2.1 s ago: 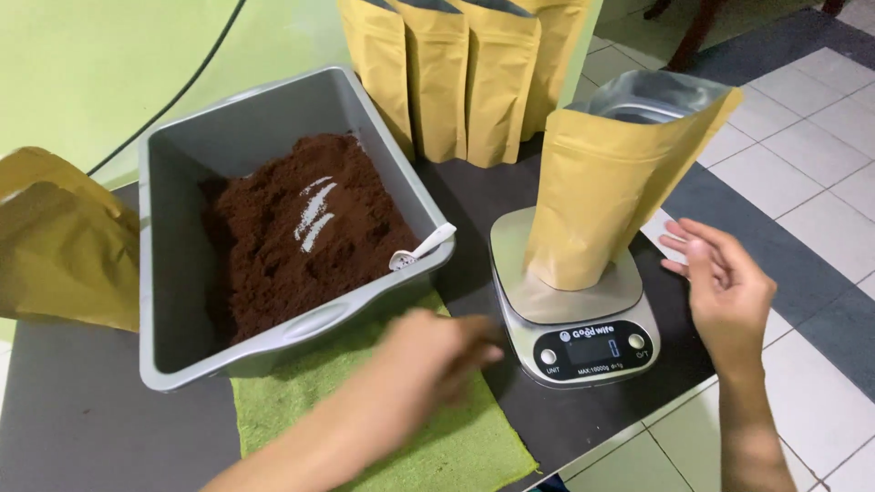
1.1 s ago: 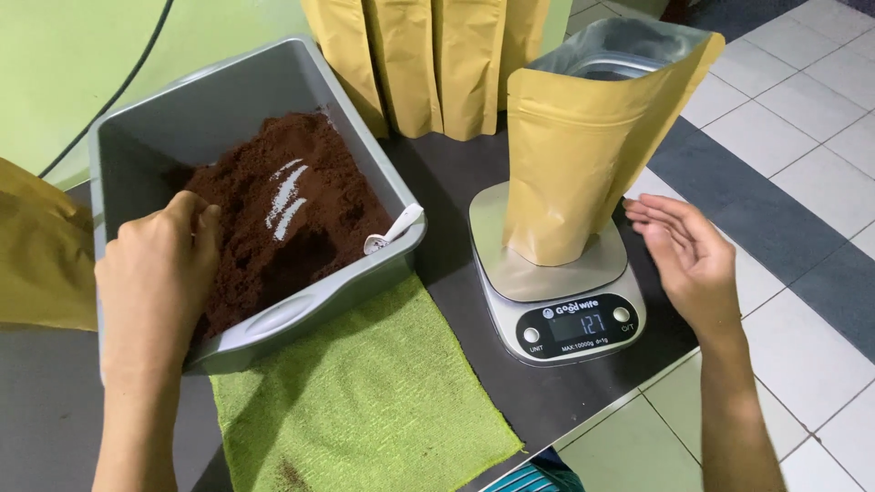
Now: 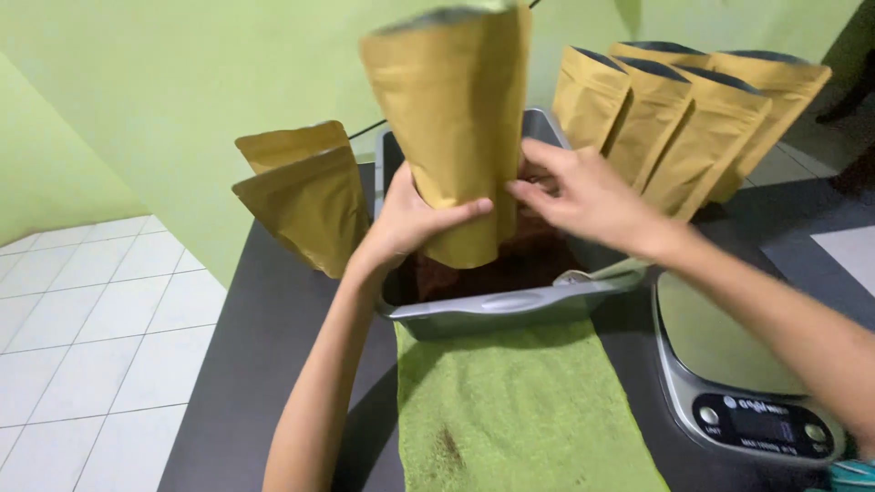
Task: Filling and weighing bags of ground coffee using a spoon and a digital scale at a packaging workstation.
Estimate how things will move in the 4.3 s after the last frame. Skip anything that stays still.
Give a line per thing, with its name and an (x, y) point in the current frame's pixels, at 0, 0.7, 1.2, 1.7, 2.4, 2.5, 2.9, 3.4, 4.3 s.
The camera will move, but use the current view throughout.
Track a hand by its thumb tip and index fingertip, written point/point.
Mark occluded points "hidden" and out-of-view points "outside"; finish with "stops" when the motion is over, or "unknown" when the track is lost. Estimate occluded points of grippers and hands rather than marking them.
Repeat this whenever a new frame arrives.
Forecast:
kraft paper stand-up pouch: (455, 134) (415, 125) (421, 124) (413, 128) (484, 186) (484, 188) (477, 176) (430, 143) (474, 179)
white plastic spoon: (591, 275) (509, 211) (480, 224) (518, 202) (579, 81) (556, 96) (518, 97) (545, 216) (533, 77)
left hand: (501, 208)/(467, 145) (466, 177)/(408, 142) (457, 174)/(409, 143) (456, 177)/(409, 148) (479, 245)/(469, 200) (479, 245)/(470, 203) (479, 235)/(466, 188) (461, 193)/(423, 157) (479, 235)/(463, 190)
right hand: (507, 192)/(523, 186) (540, 209)/(539, 199) (486, 221)/(479, 219) (533, 198)/(532, 204) (601, 65)/(599, 70) (579, 84)/(575, 78) (536, 78)/(531, 90) (565, 206)/(563, 213) (556, 68)/(547, 62)

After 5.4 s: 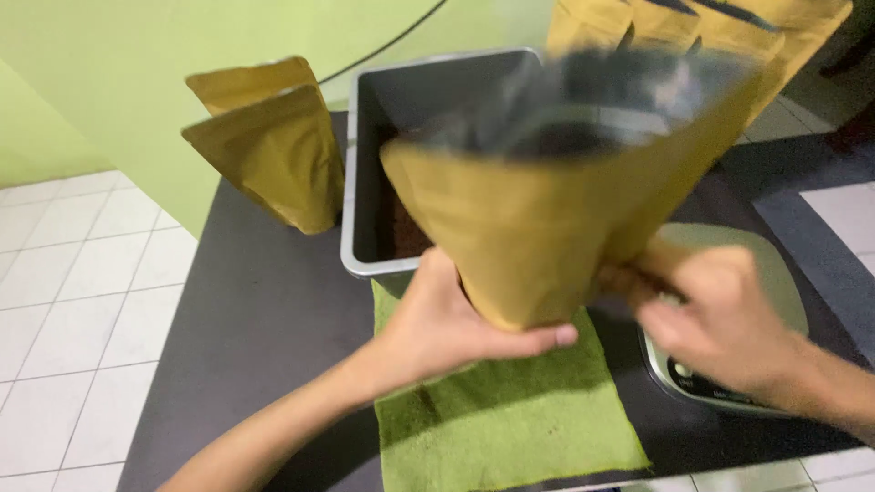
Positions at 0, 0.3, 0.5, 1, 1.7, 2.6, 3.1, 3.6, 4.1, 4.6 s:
kraft paper stand-up pouch: (554, 198) (532, 331) (530, 328) (602, 353) (798, 222) (800, 222) (800, 222) (800, 222) (800, 222) (681, 261)
white plastic spoon: (561, 171) (569, 206) stops
left hand: (567, 336)/(551, 251) (501, 423)/(482, 305) (467, 348)/(469, 346) (515, 392)/(517, 384) (638, 268)/(682, 249) (422, 189)/(405, 206) (434, 202)/(404, 211) (425, 202)/(404, 214) (464, 154)/(460, 151) (577, 441)/(533, 266)
right hand: (618, 289)/(601, 272) (590, 374)/(578, 343) (597, 359)/(574, 347) (630, 373)/(623, 370) (810, 278)/(809, 296) outside outside outside (833, 285)/(835, 271) (692, 327)/(691, 312)

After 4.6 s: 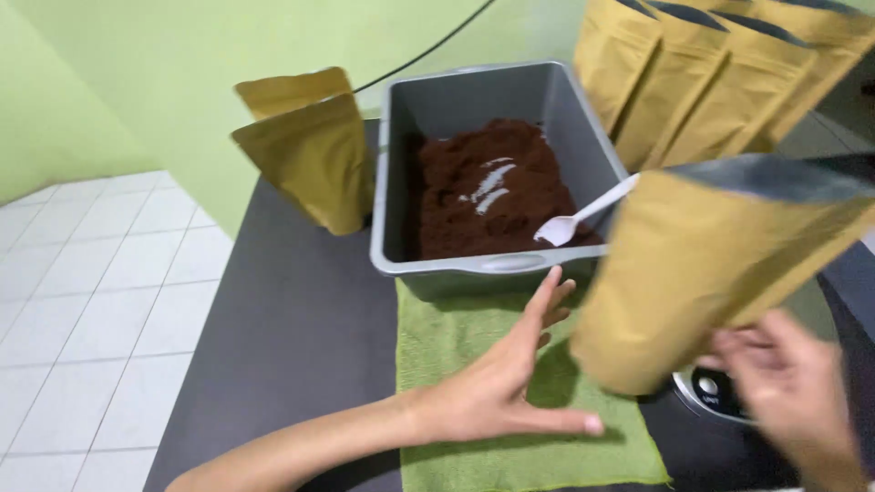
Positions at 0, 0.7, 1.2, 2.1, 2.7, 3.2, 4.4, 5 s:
kraft paper stand-up pouch: (704, 273) (533, 316) (535, 323) (532, 329) (536, 336) (531, 341) (530, 329) (525, 337)
left hand: (590, 433)/(553, 266) (534, 396)/(527, 314) (526, 363)/(523, 367) (522, 360)/(527, 328) (523, 365)/(521, 335) (506, 359)/(510, 331) (516, 307)/(513, 292) (538, 306)/(539, 305)
right hand: (715, 341)/(714, 326) (536, 387)/(532, 307) (538, 361)/(527, 311) (546, 347)/(533, 317) (539, 358)/(529, 331) (551, 352)/(535, 324) (572, 306)/(565, 279) (555, 308)/(549, 301)

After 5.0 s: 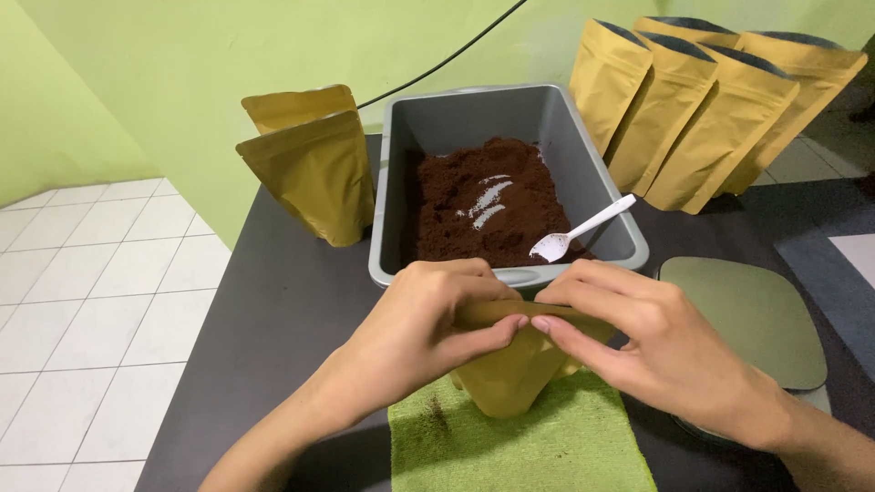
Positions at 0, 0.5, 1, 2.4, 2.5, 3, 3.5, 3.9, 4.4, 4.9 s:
kraft paper stand-up pouch: (513, 355) (513, 353) (528, 356) (528, 367) (523, 366) (517, 363) (515, 365) (510, 369) (517, 365) (520, 358)
left hand: (526, 324)/(527, 323) (517, 326)/(502, 317) (512, 319)/(517, 319) (525, 333)/(532, 330) (532, 336)/(513, 330) (512, 327)/(496, 334) (508, 329)/(480, 338) (512, 345)/(491, 340) (498, 350)/(490, 330) (493, 329)/(453, 340)
right hand: (543, 326)/(537, 319) (550, 335)/(545, 296) (556, 319)/(567, 319) (548, 337)/(554, 318) (541, 333)/(550, 320) (528, 335)/(535, 315) (518, 346)/(532, 322) (517, 345)/(527, 332) (542, 346)/(543, 328) (580, 339)/(596, 333)

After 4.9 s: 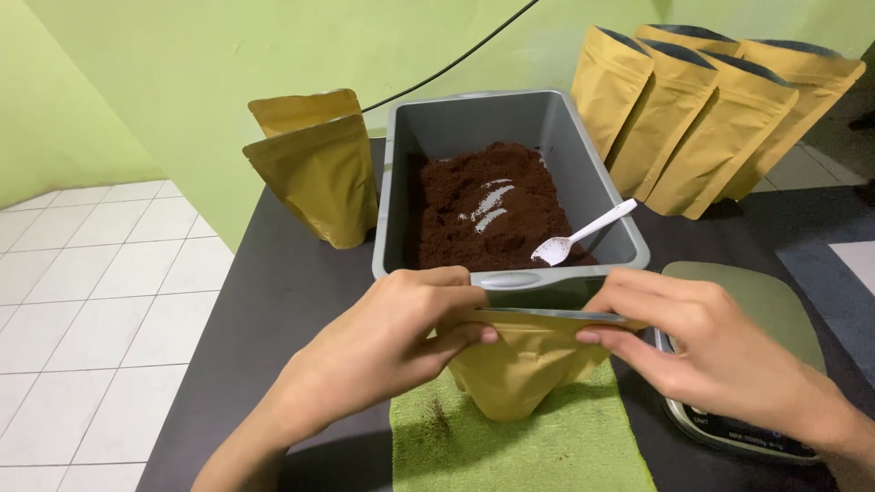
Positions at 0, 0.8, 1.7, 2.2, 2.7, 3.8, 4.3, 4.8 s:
kraft paper stand-up pouch: (522, 358) (517, 363) (528, 352) (476, 346) (287, 222) (311, 200) stops
kraft paper stand-up pouch: (720, 138) (720, 138) (720, 138) (720, 138) (720, 138) (719, 139) (735, 154) (718, 132)
left hand: (497, 329)/(456, 340) (528, 335)/(518, 335) (484, 317)/(492, 325) (394, 324)/(412, 312) (198, 204)/(213, 188) (397, 60)/(402, 76) (380, 103)/(389, 113) (596, 255)/(515, 38)
right hand: (582, 340)/(598, 335) (537, 361)/(539, 316) (600, 327)/(620, 330) (557, 299)/(557, 301) (332, 174)/(337, 172) (724, 72)/(747, 66) (808, 98)/(804, 93) (846, 69)/(849, 57)

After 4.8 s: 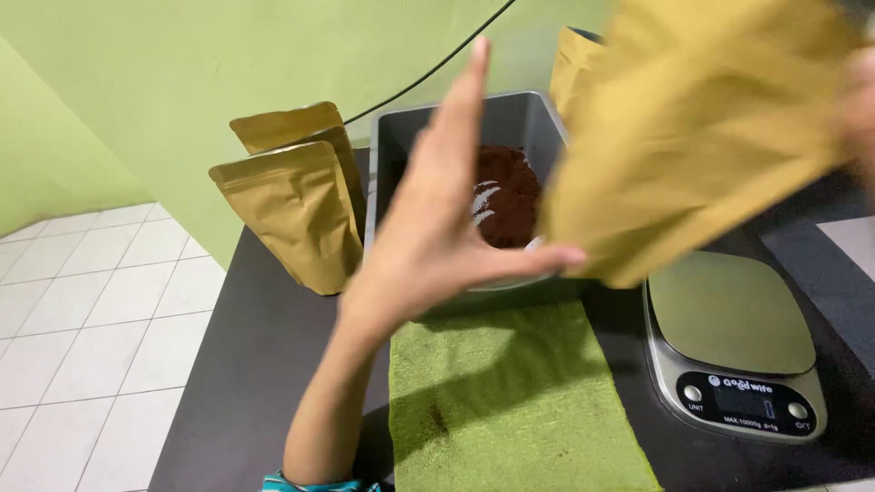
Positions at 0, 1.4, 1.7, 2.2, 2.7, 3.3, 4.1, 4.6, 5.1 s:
white plastic spoon: hidden (531, 174) (524, 187) (513, 209) (501, 230) (489, 191) (469, 220) (456, 167) hidden
kraft paper stand-up pouch: (690, 130) (349, 98) (338, 87) (348, 89) (364, 95) (341, 92) (307, 105) (304, 107) (333, 108)
left hand: (578, 260)/(479, 49) (427, 119)/(316, 77) (426, 128)/(322, 79) (430, 133)/(329, 78) (437, 141)/(344, 80) (423, 130)/(321, 82) (412, 124)/(298, 87) (416, 128)/(300, 88) (424, 134)/(316, 86)
right hand: (812, 60)/(814, 48) (568, 173)/(564, 166) (523, 148)/(526, 150) (459, 187)/(442, 191) (517, 218)/(508, 209) (525, 196)/(506, 186) (502, 203)/(479, 208) (472, 171)/(471, 171) (487, 209)/(469, 215)

